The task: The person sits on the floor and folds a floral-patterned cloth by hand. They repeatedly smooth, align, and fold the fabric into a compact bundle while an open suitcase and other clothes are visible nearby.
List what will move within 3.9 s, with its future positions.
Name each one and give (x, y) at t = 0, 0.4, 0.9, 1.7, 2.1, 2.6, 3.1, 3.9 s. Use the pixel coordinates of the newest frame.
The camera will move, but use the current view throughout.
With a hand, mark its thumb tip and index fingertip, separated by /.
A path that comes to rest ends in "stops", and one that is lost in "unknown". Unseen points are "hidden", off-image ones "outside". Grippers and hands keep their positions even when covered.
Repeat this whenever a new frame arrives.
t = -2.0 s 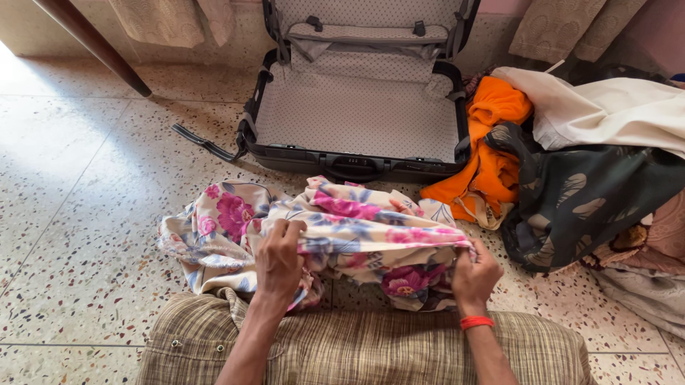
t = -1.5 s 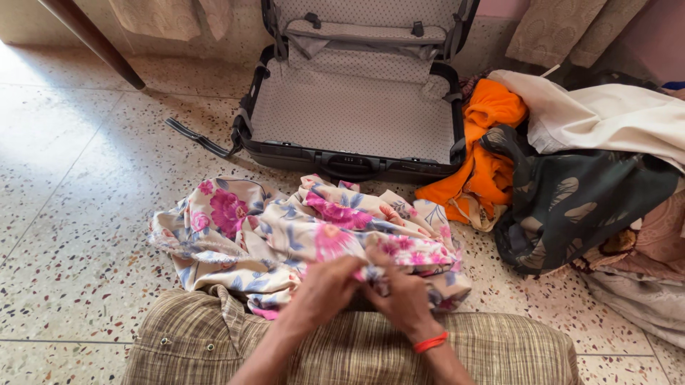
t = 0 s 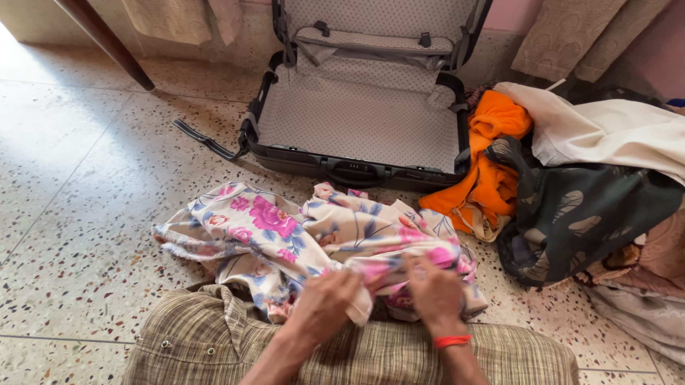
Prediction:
cream cloth with pink and blue floral print: (316, 244) (324, 249) (337, 244) (322, 252) (328, 250) (343, 259) (351, 251) (353, 251)
left hand: (346, 294)/(356, 276) (240, 280)/(244, 273) (293, 220)/(299, 198) (378, 288)/(332, 221) (382, 293)/(368, 243) (284, 237)/(285, 205) (427, 277)/(413, 253) (345, 274)/(350, 264)
right hand: (406, 263)/(413, 261) (465, 246)/(461, 246) (293, 384)/(287, 351) (389, 281)/(388, 264) (397, 281)/(390, 276) (391, 287)/(390, 293) (400, 296)/(396, 287) (445, 265)/(435, 261)

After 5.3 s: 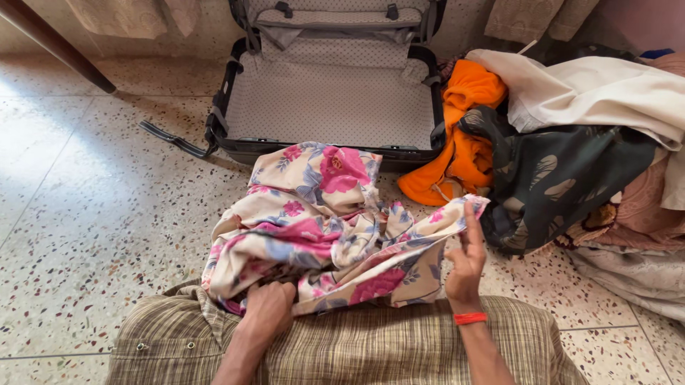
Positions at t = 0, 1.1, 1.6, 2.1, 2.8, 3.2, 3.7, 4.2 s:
cream cloth with pink and blue floral print: (326, 233) (310, 234) (311, 234) (311, 234) (307, 232) (316, 235) stops
left hand: (290, 300)/(287, 299) (368, 268)/(369, 262) (386, 280)/(371, 253) (380, 276)/(379, 268) (331, 260)/(337, 239) (317, 247)/(290, 224) (356, 272)/(337, 242) (354, 261)/(352, 258)
right hand: (452, 244)/(466, 204) (398, 268)/(401, 254) (385, 276)/(383, 268) (392, 268)/(391, 259) (398, 262)/(396, 241) (392, 264)/(384, 263) (375, 265)/(372, 263) (384, 259)/(390, 242)

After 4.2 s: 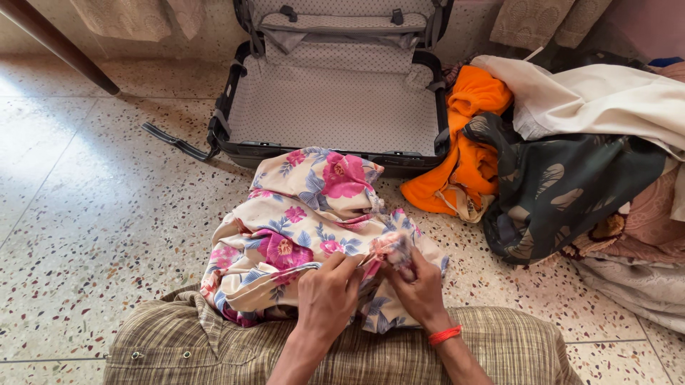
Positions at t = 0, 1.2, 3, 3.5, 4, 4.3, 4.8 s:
cream cloth with pink and blue floral print: (317, 235) (314, 237) (340, 201) (329, 246) (301, 236) (286, 237) (277, 234)
left hand: (357, 266)/(355, 263) (372, 276)/(375, 265) (262, 111)/(255, 112) (306, 314)/(307, 274) (255, 228)/(253, 213) (243, 261)/(244, 244) (331, 286)/(340, 274)
right hand: (388, 265)/(394, 247) (396, 284)/(390, 271) (484, 139)/(487, 136) (471, 220)/(474, 221) (429, 245)/(428, 240) (422, 252)/(423, 243) (423, 254)/(427, 243)

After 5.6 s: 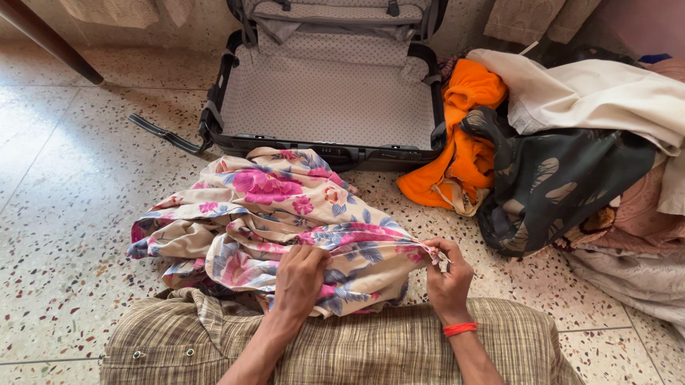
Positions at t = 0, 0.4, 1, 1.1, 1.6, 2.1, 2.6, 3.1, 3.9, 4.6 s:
left hand: (328, 259)/(325, 256) (328, 259)/(324, 254) (319, 250)/(318, 245) (322, 252)/(319, 246) (322, 273)/(329, 264) (329, 268)/(329, 264) (330, 261)/(329, 258) (330, 242)/(332, 237) (325, 246)/(333, 236) (320, 247)/(321, 235)
right hand: (423, 250)/(429, 242) (425, 252)/(427, 243) (426, 249)/(432, 239) (425, 248)/(432, 238) (434, 249)/(435, 236) (435, 249)/(438, 236) (429, 250)/(432, 242) (429, 262)/(433, 257) (419, 296)/(415, 285) (446, 237)/(443, 232)

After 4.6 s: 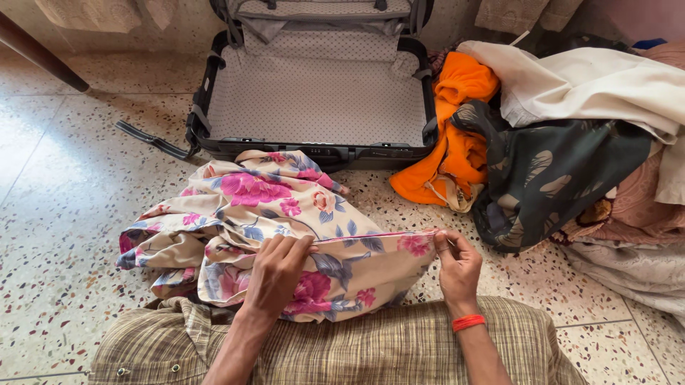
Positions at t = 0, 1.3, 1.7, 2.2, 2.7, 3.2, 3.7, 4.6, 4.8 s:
cream cloth with pink and blue floral print: (276, 231) (271, 230) (258, 235) (261, 231) (291, 199) (285, 230) (283, 231) (290, 229) (291, 229)
left hand: (308, 253)/(308, 240) (310, 256)/(309, 247) (307, 270)/(304, 269) (308, 277)/(299, 273) (352, 235)/(353, 219) (335, 273)/(332, 267) (331, 265)/(333, 258) (332, 269)/(328, 254) (333, 268)/(323, 244)
right hand: (437, 236)/(434, 231) (441, 242)/(440, 223) (382, 278)/(379, 262) (367, 257)/(360, 251) (419, 206)/(445, 190) (423, 245)/(422, 245) (391, 253)/(390, 238) (384, 257)/(388, 248) (383, 258)/(387, 249)

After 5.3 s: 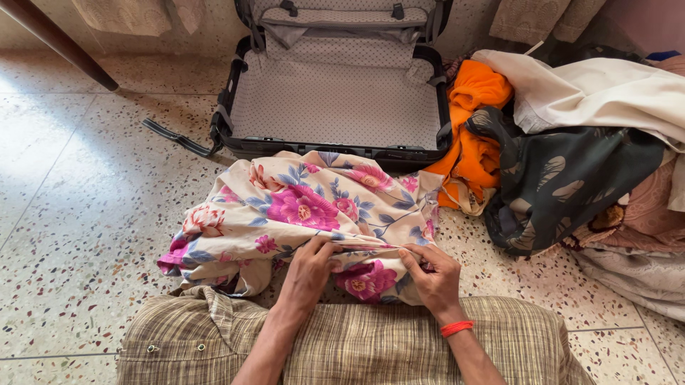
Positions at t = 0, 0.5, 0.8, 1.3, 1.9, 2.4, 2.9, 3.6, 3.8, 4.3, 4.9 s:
left hand: (338, 262)/(338, 248) (330, 257)/(332, 248) (329, 256)/(331, 252) (332, 252)/(334, 245) (349, 288)/(340, 285) (292, 252)/(292, 253) (267, 269)/(275, 260) (344, 264)/(344, 259) (349, 267)/(348, 263) (342, 266)/(347, 255) (328, 252)/(329, 235)
right hand: (402, 254)/(405, 247) (404, 252)/(406, 246) (403, 255)/(406, 247) (402, 261)/(404, 253) (417, 245)/(418, 236) (431, 242)/(435, 234) (422, 244)/(427, 236) (420, 246)/(425, 238) stops

